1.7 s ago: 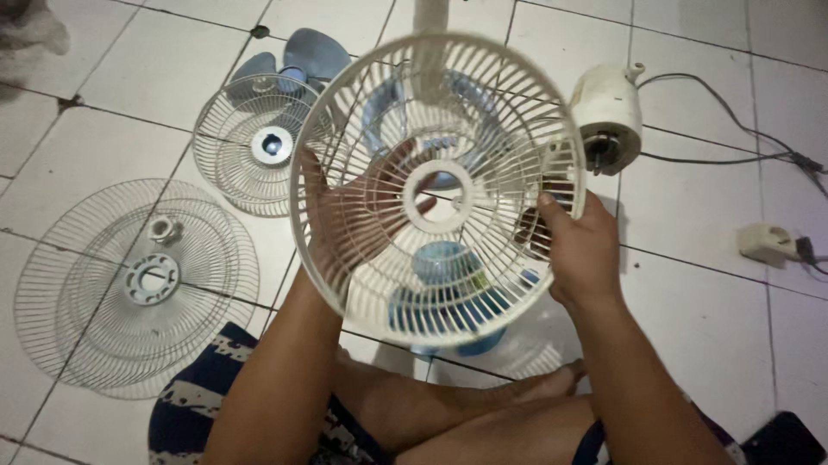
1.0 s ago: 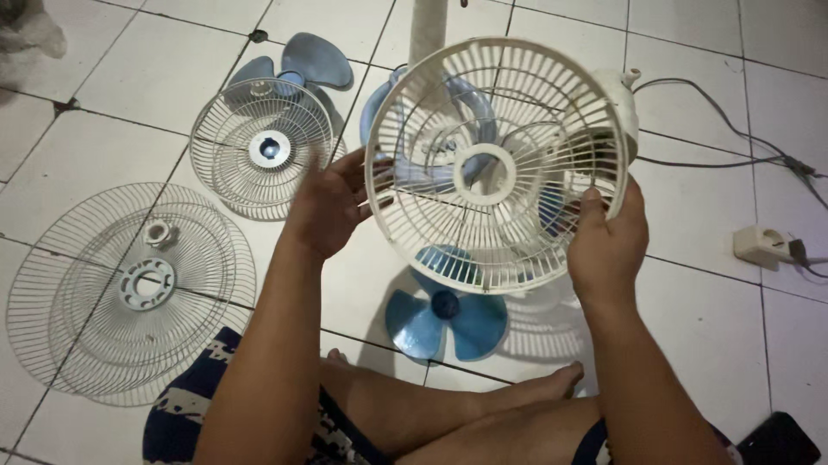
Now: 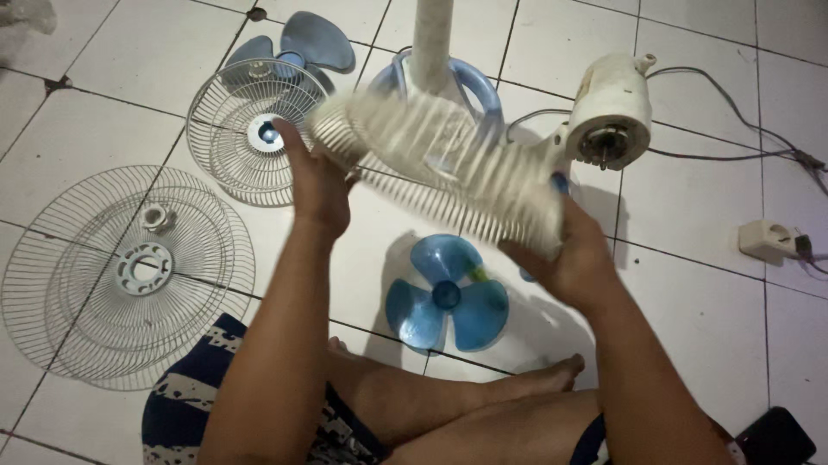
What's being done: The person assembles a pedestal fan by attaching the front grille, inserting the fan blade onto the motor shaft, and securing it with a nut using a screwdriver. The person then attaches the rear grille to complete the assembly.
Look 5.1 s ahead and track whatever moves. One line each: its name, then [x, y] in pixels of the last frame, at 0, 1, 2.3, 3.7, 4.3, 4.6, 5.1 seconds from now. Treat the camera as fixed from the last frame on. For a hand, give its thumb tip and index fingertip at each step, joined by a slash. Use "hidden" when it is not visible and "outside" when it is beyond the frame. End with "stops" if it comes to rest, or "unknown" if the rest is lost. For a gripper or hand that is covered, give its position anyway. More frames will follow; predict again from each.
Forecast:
cream plastic fan grille: [437, 165] [409, 207] [425, 182] [432, 195] [429, 179] stops
screwdriver with lime green handle: [477, 275] hidden [508, 308] [473, 224] [498, 230] [485, 234] [506, 225]
left hand: [279, 124]/[350, 120] [306, 140]/[343, 129] [316, 127]/[351, 129] [345, 137]/[377, 144] [329, 127]/[361, 129] [336, 133]/[370, 136] [339, 132]/[374, 135]
right hand: [502, 257]/[516, 189] [482, 247]/[471, 202] [493, 287]/[503, 278] [487, 249]/[481, 215] [511, 252]/[501, 219] [502, 259]/[491, 229] [518, 248]/[512, 219]

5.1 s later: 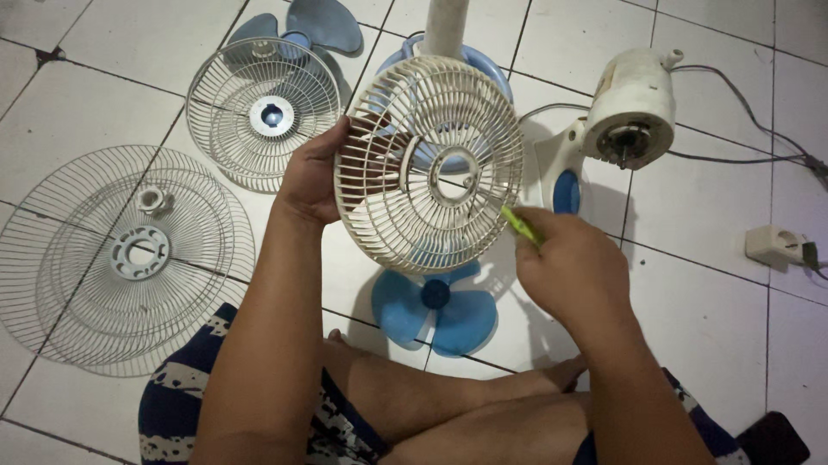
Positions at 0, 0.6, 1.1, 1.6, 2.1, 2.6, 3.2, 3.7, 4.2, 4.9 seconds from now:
cream plastic fan grille: [439, 168] [451, 182] [450, 179] [446, 174] [443, 176] [433, 162] [440, 160] [443, 157] [433, 140] [426, 143]
screwdriver with lime green handle: [512, 218] [494, 215] [497, 239] [517, 227] [506, 240] [519, 246] [494, 234] [497, 237] [536, 210] [550, 204]
left hand: [342, 118]/[379, 122] [351, 124]/[389, 129] [349, 122]/[388, 128] [340, 119]/[380, 123] [335, 119]/[374, 123] [325, 113]/[365, 109] [326, 107]/[364, 108] [332, 113]/[373, 115] [320, 107]/[360, 107] [301, 108]/[338, 103]
right hand: [523, 242]/[517, 213] [506, 249]/[502, 214] [503, 259]/[498, 223] [529, 259]/[527, 224] [513, 260]/[502, 247] [536, 268]/[529, 248] [509, 261]/[505, 235] [506, 254]/[509, 229] [555, 214]/[538, 199] [555, 229]/[566, 201]

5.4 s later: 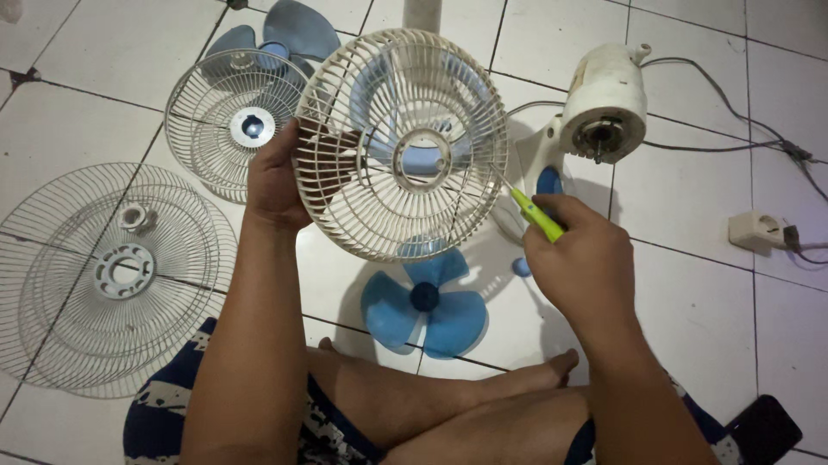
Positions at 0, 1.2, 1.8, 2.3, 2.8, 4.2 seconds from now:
cream plastic fan grille: [411, 150] [413, 156] [419, 162] [434, 165] [451, 173] [559, 179]
screwdriver with lime green handle: [525, 204] [512, 207] [515, 210] [474, 146] [495, 126] [751, 115]
left hand: [288, 120]/[326, 118] [304, 122]/[341, 134] [316, 123]/[343, 136] [360, 130]/[386, 140] [449, 159]/[459, 143] [479, 201]/[419, 179]
right hand: [535, 224]/[538, 198] [520, 226]/[522, 206] [522, 234]/[530, 213] [480, 200]/[473, 164] [478, 198]/[474, 162] [686, 180]/[705, 154]

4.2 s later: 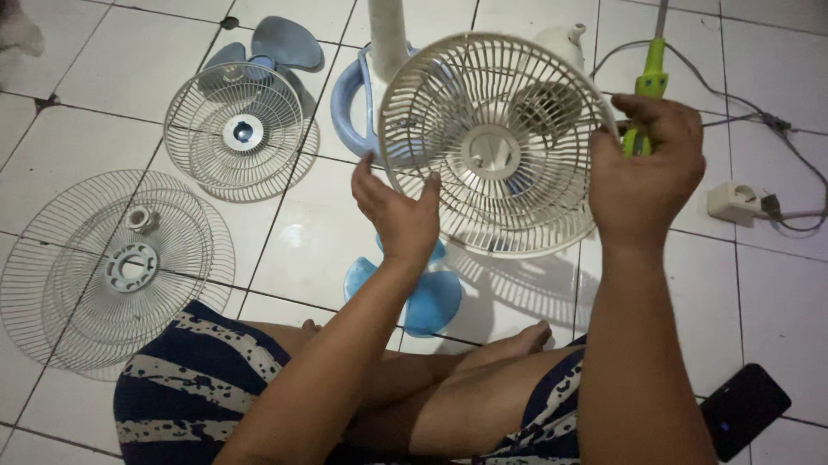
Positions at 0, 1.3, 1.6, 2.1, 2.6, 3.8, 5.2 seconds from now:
cream plastic fan grille: [493, 149] [566, 120] [542, 122] stops
screwdriver with lime green handle: [653, 71] [726, 87] [644, 112] [602, 121] [601, 125] [682, 130] [715, 108]
left hand: [429, 177]/[368, 158] [491, 175]/[493, 166] [476, 178]/[479, 164] [484, 178]/[490, 165] [488, 174]/[495, 161] [490, 170]/[501, 158] [500, 176]/[509, 166]
right hand: [608, 139]/[617, 112] [673, 124]/[737, 90] [590, 135]/[612, 132] [555, 147]/[575, 135] [551, 148]/[565, 137] [632, 124]/[666, 124] [664, 117]/[678, 124]

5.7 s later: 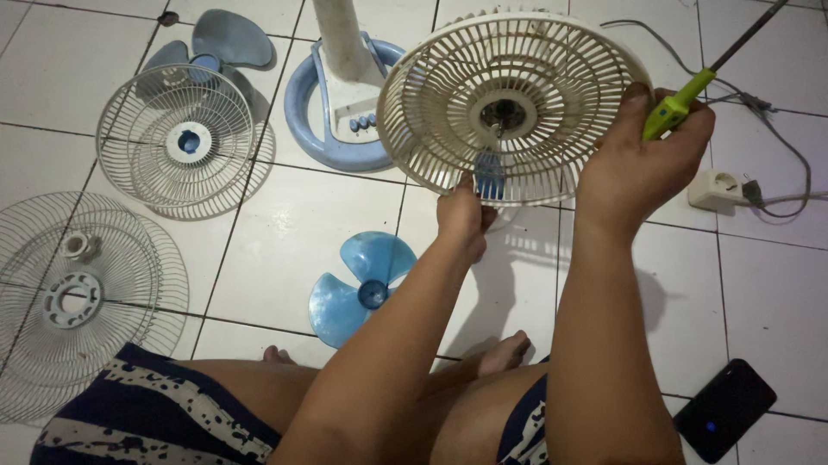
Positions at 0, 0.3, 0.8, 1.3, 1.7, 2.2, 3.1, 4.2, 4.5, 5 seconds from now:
cream plastic fan grille: [508, 112] [508, 111] [512, 113] [499, 119] [492, 117] [503, 120] [507, 115] [508, 113] [511, 113] [517, 114]
screwdriver with lime green handle: [692, 89] [696, 88] [693, 88] [649, 110] [635, 94] [644, 94] [661, 94] [658, 94] [658, 94] [667, 127]
left hand: [469, 172]/[480, 181] [462, 178]/[434, 203] [510, 126]/[502, 133] [507, 123]/[497, 129] [506, 122]/[496, 128] [499, 128]/[496, 121] [494, 129]/[493, 125] [495, 124]/[498, 116] [508, 128]/[502, 133] [511, 122]/[505, 122]
right hand: [639, 99]/[659, 107] [641, 99]/[660, 106] [643, 101]/[665, 105] [599, 106]/[645, 99] [602, 97]/[633, 97] [612, 93]/[641, 94] [620, 95]/[650, 91] [617, 93]/[651, 86] [615, 91]/[651, 83] [623, 104]/[663, 109]

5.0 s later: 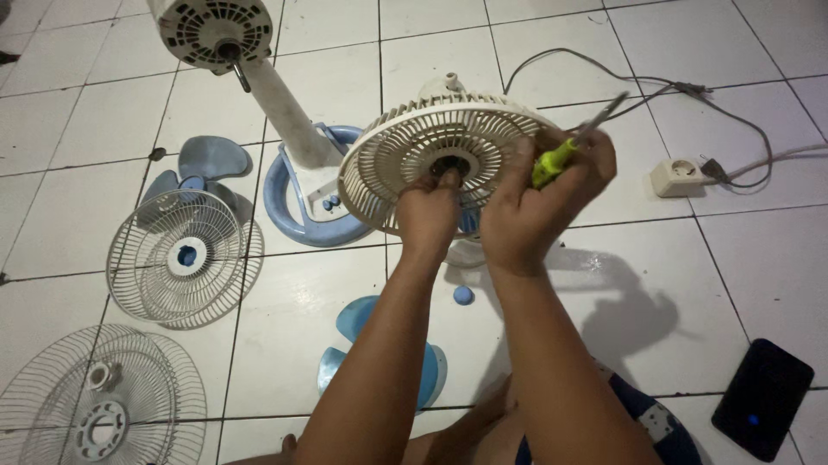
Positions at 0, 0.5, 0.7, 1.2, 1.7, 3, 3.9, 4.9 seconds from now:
cream plastic fan grille: [450, 167] [457, 168] [461, 166] [459, 169] [456, 172] [457, 180] stops
screwdriver with lime green handle: [565, 151] [496, 160] [499, 156] [491, 157] [485, 164] [489, 170] [489, 205] [484, 202]
left hand: [453, 171]/[452, 170] [456, 175]/[449, 178] [458, 173]/[453, 169] [455, 177]/[451, 178] [451, 184]/[450, 191] [366, 194]/[413, 171] [357, 158]/[401, 147] [348, 139]/[402, 136]
right hand: [524, 141]/[557, 137] [467, 164]/[485, 155] [471, 161]/[491, 151] [464, 164]/[487, 148] [460, 168]/[478, 158] [458, 181]/[473, 171] [449, 215]/[462, 196] [446, 206]/[458, 199]

